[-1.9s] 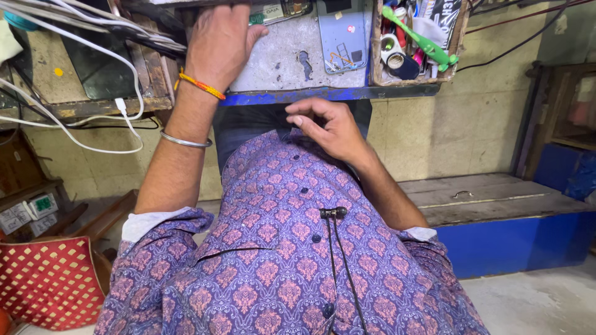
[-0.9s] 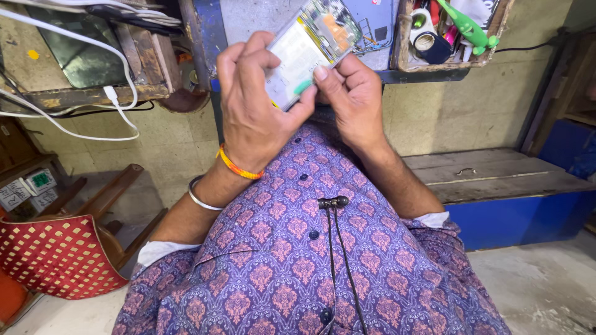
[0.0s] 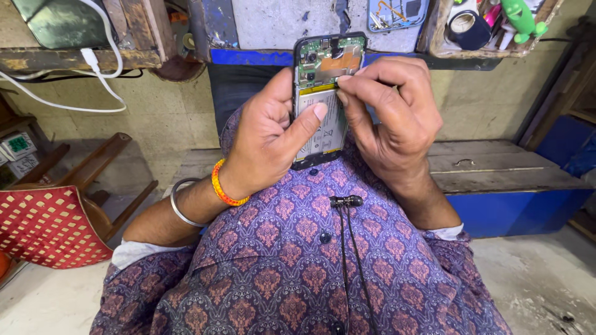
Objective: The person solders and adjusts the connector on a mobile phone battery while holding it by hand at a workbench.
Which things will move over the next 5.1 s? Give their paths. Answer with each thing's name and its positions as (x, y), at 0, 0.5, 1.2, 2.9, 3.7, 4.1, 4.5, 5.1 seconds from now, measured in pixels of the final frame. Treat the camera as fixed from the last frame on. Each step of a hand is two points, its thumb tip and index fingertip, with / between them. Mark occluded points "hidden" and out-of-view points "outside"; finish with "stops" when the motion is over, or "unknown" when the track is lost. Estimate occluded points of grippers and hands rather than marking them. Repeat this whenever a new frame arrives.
opened smartphone body: (324, 99) (331, 107) (309, 81) outside stops
silver phone battery with yellow tape: (320, 121) (326, 127) (320, 96) (413, 126) (350, 113) (365, 121) (371, 130) (392, 160)
white and dark blue pocket magnifier: (465, 24) (465, 24) (465, 24) (465, 24) (465, 18) (544, 21) (537, 58) (463, 194)
left hand: (322, 110)/(329, 77) (327, 119)/(333, 89) (298, 82)/(318, 47) unknown
right hand: (338, 86)/(348, 82) (347, 94)/(356, 90) (343, 86)/(359, 78) (377, 86)/(378, 133) (452, 34)/(483, 13) (520, 20)/outside (477, 88)/(542, 53) (423, 207)/(541, 174)

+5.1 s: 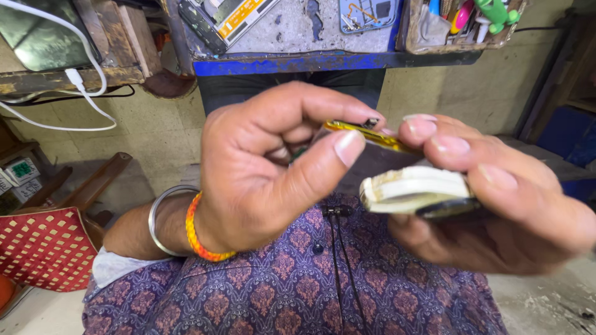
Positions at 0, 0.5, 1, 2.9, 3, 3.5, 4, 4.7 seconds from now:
silver phone battery with yellow tape: (359, 163) (360, 180) (363, 167) (291, 67) (291, 68) (292, 68) (293, 69) (291, 55)
white and dark blue pocket magnifier: (430, 193) (429, 266) (437, 263) (449, 6) (449, 6) (449, 6) (449, 6) hidden
green-handled soldering iron: hidden hidden hidden outside hidden hidden hidden (535, 95)
left hand: (341, 142)/(356, 121) (344, 175)/(355, 154) (352, 158)/(360, 137) (292, 36)/(296, 36) (292, 36)/(296, 36) (292, 38)/(297, 39) (296, 36)/(299, 39) (284, 22)/(286, 26)
right hand: (400, 208)/(502, 170) (443, 262)/(465, 199) (483, 190)/(464, 142) outside unknown

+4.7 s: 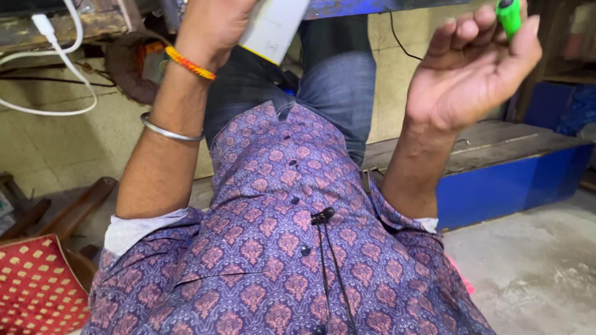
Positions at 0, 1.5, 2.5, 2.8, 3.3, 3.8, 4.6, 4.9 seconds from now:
silver phone battery with yellow tape: (275, 23) (293, 68) (293, 61) stops
green-handled soldering iron: (508, 17) (374, 18) (363, 26) (364, 28) stops
left hand: outside (284, 50)/(291, 63) (287, 49)/(290, 58) stops
right hand: (536, 26)/(503, 21) (347, 24)/(361, 9) (332, 35)/(348, 18) (332, 35)/(348, 19) stops

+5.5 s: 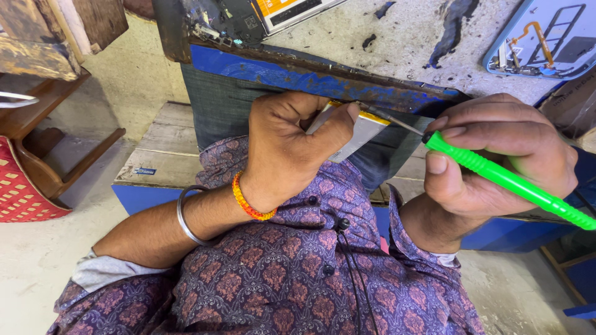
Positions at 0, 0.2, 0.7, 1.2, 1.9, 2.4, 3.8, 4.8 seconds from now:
silver phone battery with yellow tape: (353, 132) (354, 132) (351, 134) (351, 148) (335, 112) (307, 116) (464, 131) outside
green-handled soldering iron: (484, 168) (485, 167) (524, 148) outside hidden hidden hidden hidden
left hand: (350, 110)/(350, 119) (351, 110)/(349, 120) (352, 102)/(354, 110) (361, 102)/(373, 95) (347, 56)/(359, 53) (293, 52)/(315, 48) (527, 70)/(519, 60) unknown
right hand: (427, 146)/(467, 124) (427, 145)/(466, 123) (477, 130)/(523, 100) outside outside outside outside outside

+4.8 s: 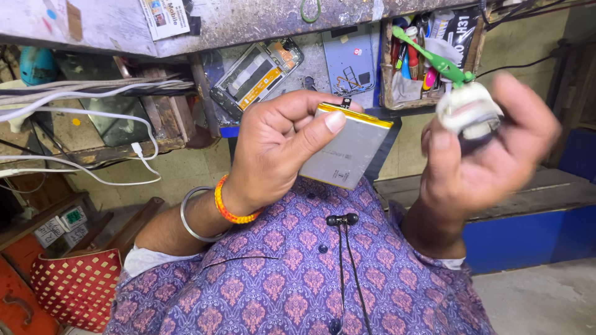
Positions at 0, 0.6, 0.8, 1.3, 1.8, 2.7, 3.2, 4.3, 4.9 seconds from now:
silver phone battery with yellow tape: (346, 147) (358, 182) (359, 189) (363, 194) (363, 196) (354, 197) (350, 186) (297, 107) (275, 98)
white and dark blue pocket magnifier: (471, 114) (404, 243) (403, 247) (407, 261) (411, 275) (390, 264) (385, 235) (402, 80) (402, 80)
left hand: (334, 122)/(349, 110) (340, 177)/(357, 150) (343, 187)/(357, 160) (347, 192)/(362, 161) (347, 193)/(365, 165) (338, 195)/(353, 164) (339, 180)/(353, 157) (276, 89)/(285, 76) (250, 78)/(264, 71)
right hand: (438, 132)/(491, 96) (385, 251)/(449, 207) (433, 252)/(441, 204) (480, 241)/(435, 206) (488, 251)/(447, 214) (444, 271)/(450, 231) (384, 256)/(428, 197) (415, 95)/(449, 71) (393, 191)/(414, 164)

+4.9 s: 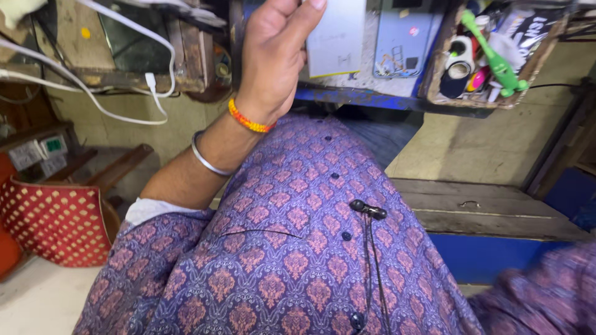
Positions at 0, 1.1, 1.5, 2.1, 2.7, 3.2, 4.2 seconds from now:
silver phone battery with yellow tape: (335, 35) (348, 21) (349, 27) (365, 20) (349, 60) (382, 67) (390, 97)
white and dark blue pocket magnifier: (458, 68) (458, 68) (458, 68) (458, 68) (469, 44) (520, 67) (430, 109)
left hand: (315, 2)/outside outside outside outside (338, 39)/(348, 30) (361, 48)/(370, 28) (378, 87)/(392, 62)
right hand: (465, 158)/(494, 132) (440, 110)/(466, 94) (439, 104)/(463, 89) (439, 94)/(462, 79) (456, 56)/(482, 34) (531, 72)/(531, 53) (406, 120)/(488, 65)

